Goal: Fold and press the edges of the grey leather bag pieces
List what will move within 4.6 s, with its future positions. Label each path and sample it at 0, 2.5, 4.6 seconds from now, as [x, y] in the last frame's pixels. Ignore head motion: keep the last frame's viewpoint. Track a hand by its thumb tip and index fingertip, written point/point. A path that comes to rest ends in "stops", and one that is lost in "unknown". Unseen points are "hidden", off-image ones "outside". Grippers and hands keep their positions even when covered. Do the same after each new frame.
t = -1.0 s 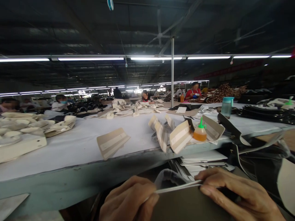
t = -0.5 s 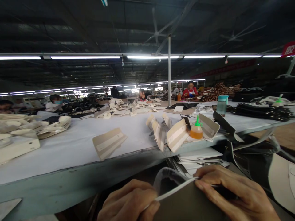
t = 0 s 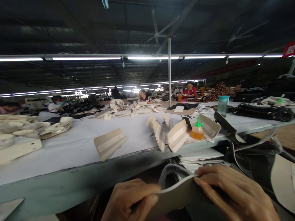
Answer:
grey leather bag piece: [182, 198] hidden [179, 191]
left hand: [151, 192]/[160, 197] outside [155, 191]/[162, 175]
right hand: [203, 181]/[198, 184] [193, 217]/outside [187, 169]/[191, 176]

